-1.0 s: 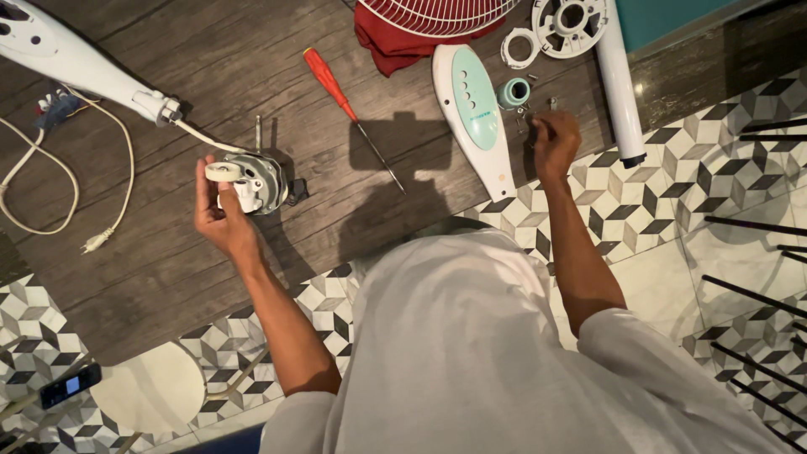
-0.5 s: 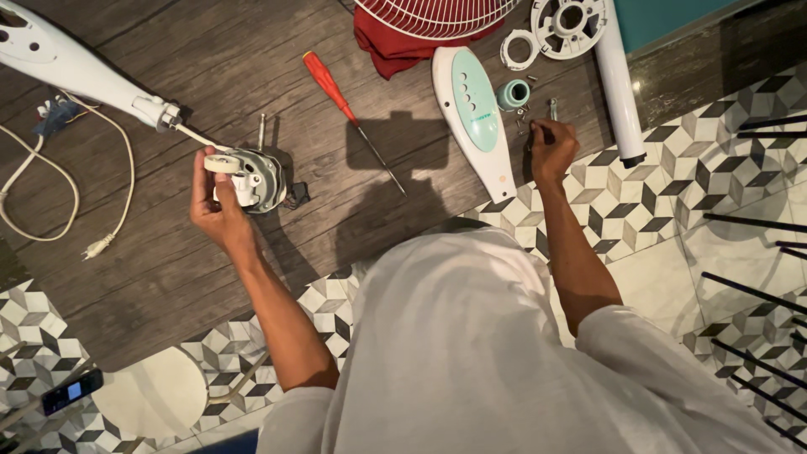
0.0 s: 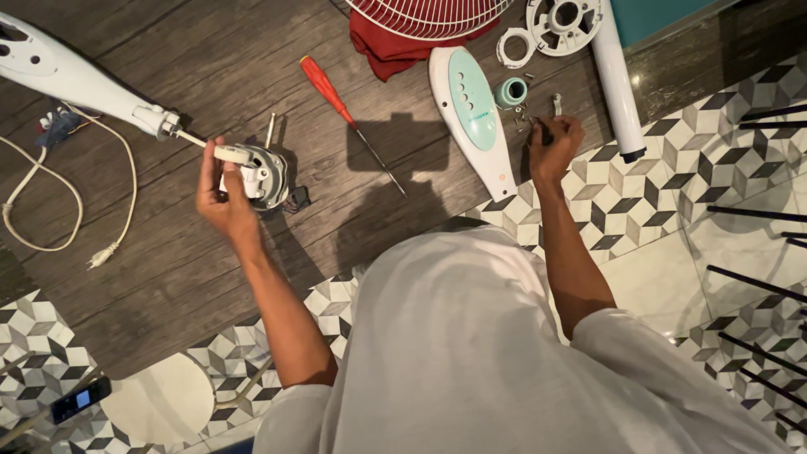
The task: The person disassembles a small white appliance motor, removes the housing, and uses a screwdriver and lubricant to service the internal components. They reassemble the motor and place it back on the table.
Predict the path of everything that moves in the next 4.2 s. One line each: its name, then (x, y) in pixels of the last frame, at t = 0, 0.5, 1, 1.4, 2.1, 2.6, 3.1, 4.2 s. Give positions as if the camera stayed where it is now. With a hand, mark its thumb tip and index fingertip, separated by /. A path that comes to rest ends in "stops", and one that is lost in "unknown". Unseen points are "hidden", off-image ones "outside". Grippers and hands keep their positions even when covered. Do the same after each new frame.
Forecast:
small fan motor with white gearbox: (257, 177) (263, 169) (266, 166) (263, 168) (248, 173) (241, 177) (230, 178) (229, 170)
red-handled screwdriver: (348, 119) (348, 119) (348, 119) (348, 119) (348, 119) (335, 126) (346, 128) (291, 144)
left hand: (232, 161)/(211, 140) (237, 145)/(221, 124) (250, 146)/(232, 122) (246, 154)/(227, 129) (226, 156)/(213, 134) (230, 155)/(222, 133) (216, 160)/(215, 136) (249, 172)/(196, 137)
right hand: (538, 130)/(542, 120) (532, 125)/(539, 118) (525, 123)/(526, 114) (532, 132)/(527, 120) (426, 187)/(426, 170) (355, 155)/(358, 150) (347, 180)/(341, 173) (291, 166)/(295, 168)

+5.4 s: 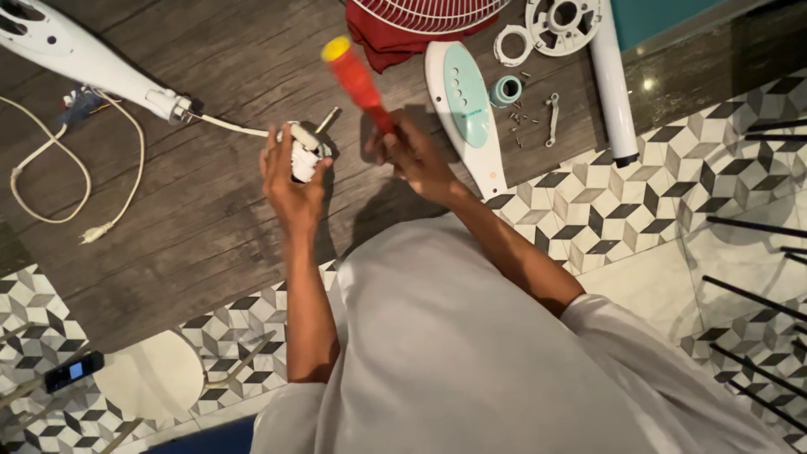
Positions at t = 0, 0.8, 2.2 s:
small fan motor with white gearbox: (305, 155) (254, 164) (248, 173)
red-handled screwdriver: (382, 120) (340, 76) (286, 86)
left hand: (329, 160)/(288, 123) (271, 184)/(260, 156) (261, 196)/(246, 167)
right hand: (385, 135)/(376, 124) (302, 103)/(310, 88) (258, 111)/(275, 96)

